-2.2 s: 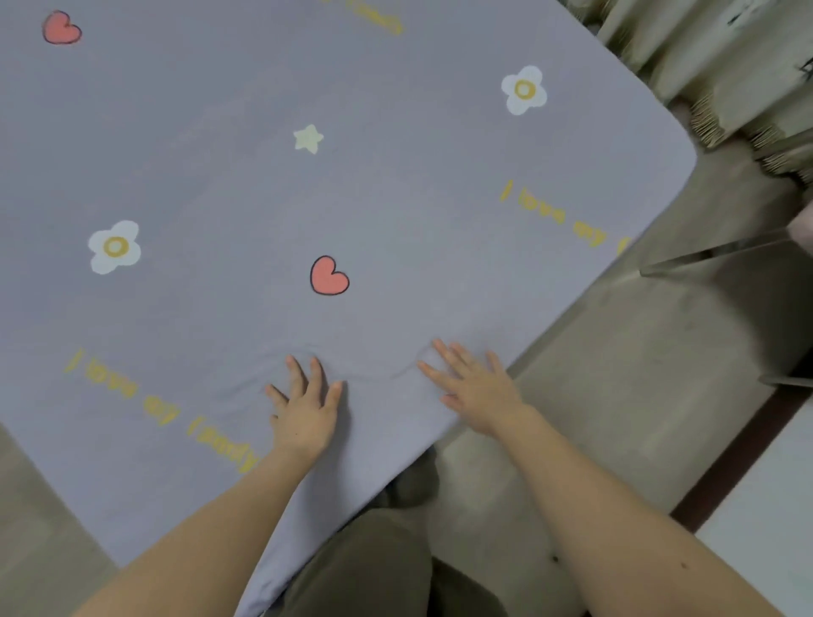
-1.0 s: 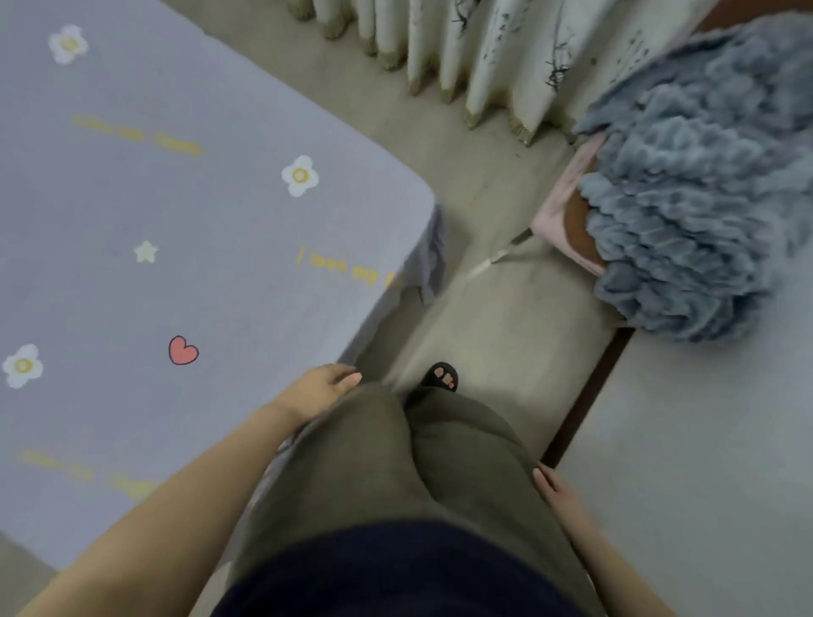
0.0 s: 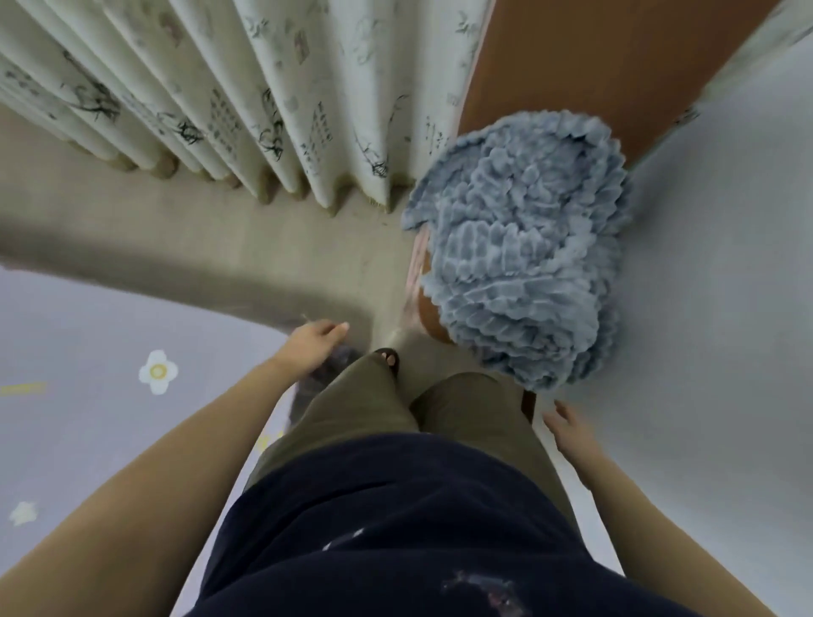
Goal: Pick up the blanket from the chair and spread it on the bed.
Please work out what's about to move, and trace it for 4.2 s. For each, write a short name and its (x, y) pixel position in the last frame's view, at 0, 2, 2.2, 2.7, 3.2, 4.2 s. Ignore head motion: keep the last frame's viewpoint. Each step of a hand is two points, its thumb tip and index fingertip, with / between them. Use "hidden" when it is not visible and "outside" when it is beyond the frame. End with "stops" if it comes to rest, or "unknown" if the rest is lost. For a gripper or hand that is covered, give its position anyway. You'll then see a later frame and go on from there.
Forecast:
gray ribbed fleece blanket: (523, 248) (200, 248) outside outside (42, 564) (41, 556)
left hand: (346, 326)/(343, 343) (5, 366)/(46, 388) outside outside outside outside
right hand: (544, 409)/(555, 399) (316, 167)/(287, 168) outside outside outside/(64, 600) (12, 613)/(7, 611)

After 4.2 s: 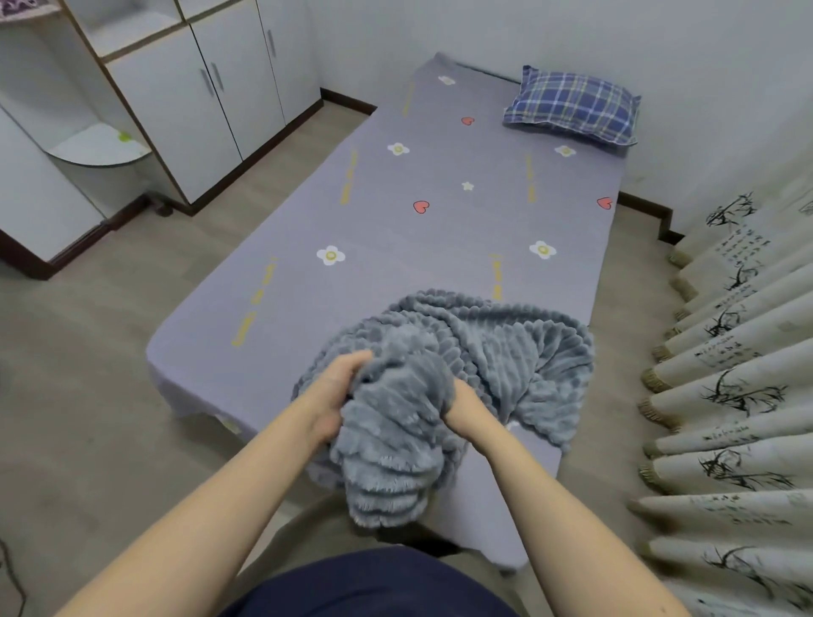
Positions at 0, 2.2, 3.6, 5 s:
gray ribbed fleece blanket: (432, 382) (399, 321) (383, 325) (424, 338)
left hand: (390, 373)/(391, 380) (179, 389)/(175, 380) (383, 352)/(383, 353) (431, 279)/(445, 257)
right hand: (425, 393)/(420, 380) (555, 355)/(552, 348) (417, 455)/(400, 428) (425, 366)/(418, 365)

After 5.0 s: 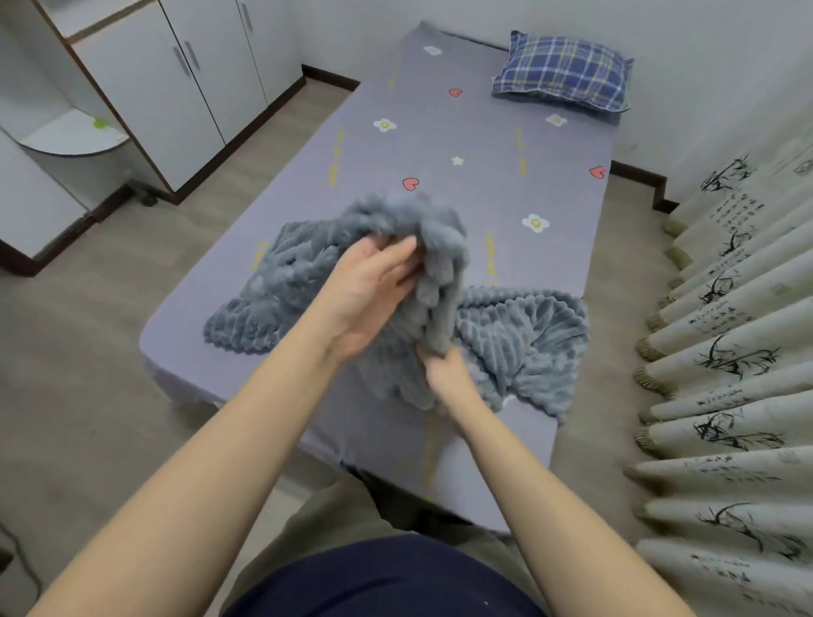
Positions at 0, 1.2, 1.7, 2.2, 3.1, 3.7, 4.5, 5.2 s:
gray ribbed fleece blanket: (413, 312) (372, 288) (432, 312) (499, 349) (513, 355) (551, 324) (567, 239) (598, 206)
left hand: (415, 249)/(429, 226) (420, 386)/(427, 379) (486, 371)/(447, 365) (570, 415)/(566, 396) (559, 441)/(582, 432) (531, 530)/(537, 533) (512, 416)/(490, 399) (648, 290)/(637, 289)
right hand: (416, 341)/(409, 340) (453, 364)/(452, 361) (543, 315)/(518, 317) (609, 391)/(591, 351) (512, 428)/(491, 429) (600, 291)/(572, 294) (610, 124)/(592, 128) (628, 223)/(605, 223)

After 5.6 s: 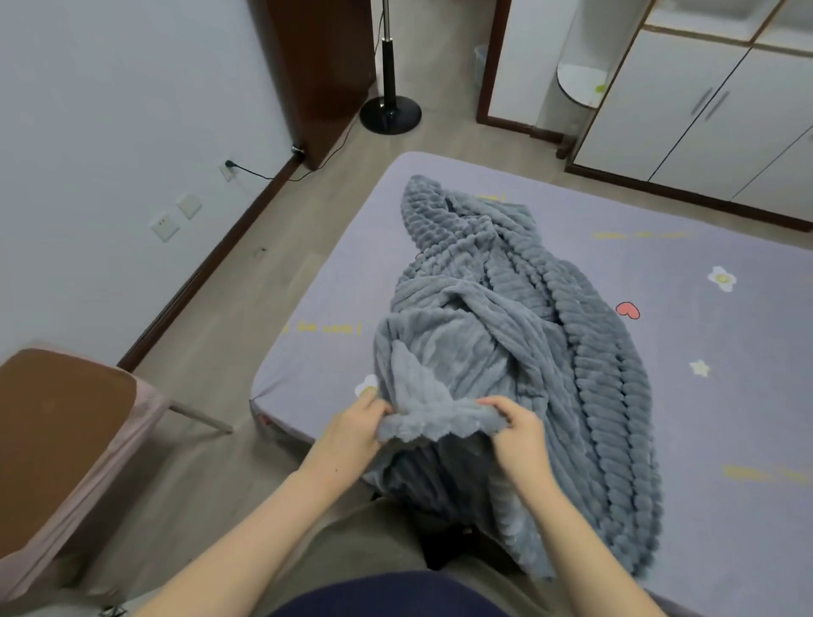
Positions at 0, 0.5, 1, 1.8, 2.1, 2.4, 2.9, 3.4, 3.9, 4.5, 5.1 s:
gray ribbed fleece blanket: (508, 363) (481, 370) (478, 349) (496, 335) (498, 343) (546, 313) (466, 312) (399, 263) (487, 277) (498, 290) (596, 246)
left hand: (382, 431)/(384, 422) (380, 328)/(389, 331) (469, 353)/(468, 299) (621, 327)/(616, 342) (473, 438)/(455, 367) (449, 460)/(449, 441) (306, 334)/(323, 345) (315, 345)/(319, 343) (426, 383)/(391, 353) (558, 472)/(544, 447) (614, 296)/(607, 272)
right hand: (484, 422)/(469, 411) (500, 373)/(498, 389) (495, 359)/(489, 344) (531, 402)/(542, 379) (530, 303)/(521, 308) (763, 213)/(735, 198) (557, 273)/(559, 278) (448, 238)/(452, 226) (580, 397)/(581, 359) (560, 381)/(555, 386) (555, 350)/(537, 323)

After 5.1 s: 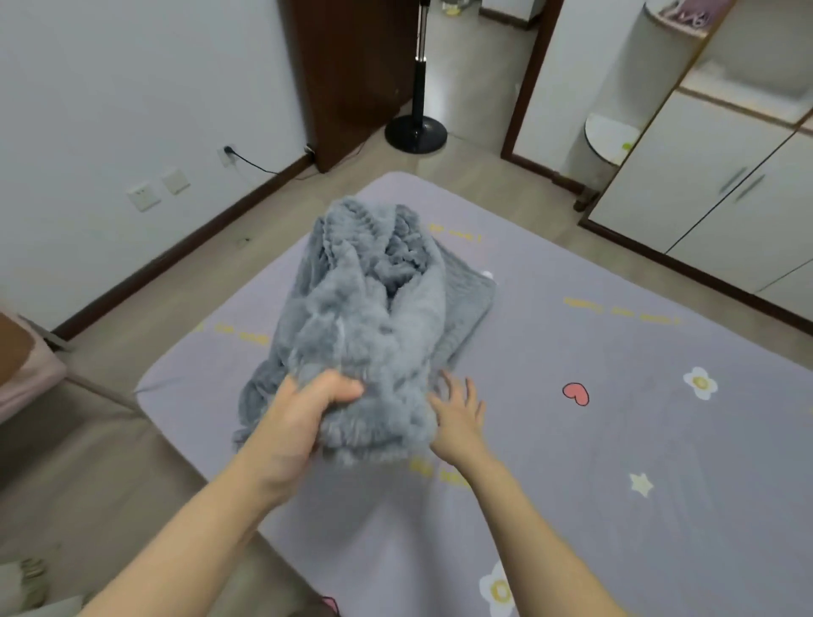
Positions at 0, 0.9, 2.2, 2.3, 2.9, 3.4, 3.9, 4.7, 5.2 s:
gray ribbed fleece blanket: (362, 324) (331, 393) (500, 485) (524, 489) (698, 582) outside outside (524, 595) outside
left hand: (358, 398)/(376, 362) (413, 487)/(429, 464) (605, 600)/(580, 471) outside/(609, 535) outside outside outside/(665, 580) outside outside
right hand: (416, 429)/(412, 390) (536, 291)/(527, 265) outside outside outside outside outside outside outside

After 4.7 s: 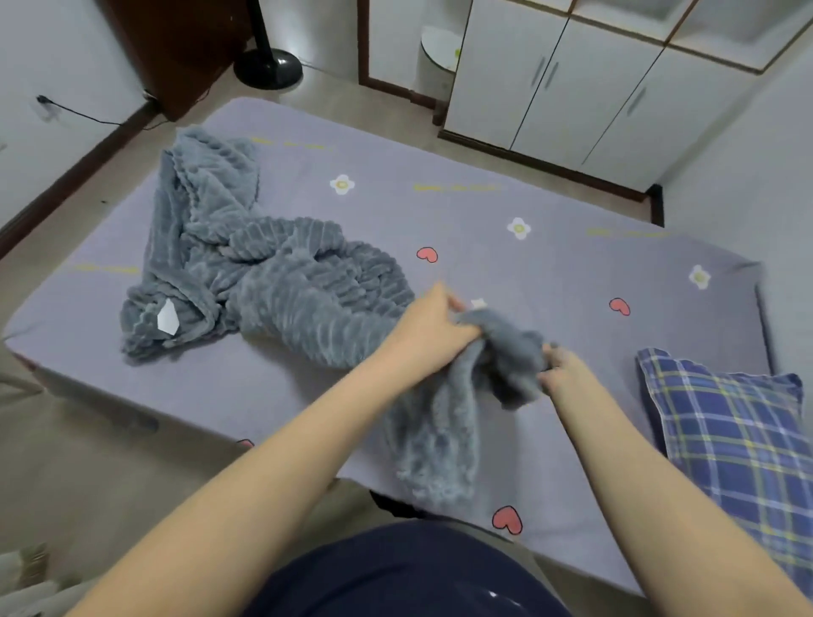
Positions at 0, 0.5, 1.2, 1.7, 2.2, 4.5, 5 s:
gray ribbed fleece blanket: (305, 293) (312, 310) (304, 302) (392, 247) (423, 324) hidden hidden
left hand: (478, 324)/(463, 310) (442, 395)/(452, 376) (325, 254)/(337, 241) (441, 259)/(444, 255) (483, 395)/(469, 390) unknown
right hand: (539, 342)/(531, 340) (490, 368)/(485, 352) (482, 524)/(471, 492) (790, 278)/(769, 279) (595, 454)/(582, 450) unknown

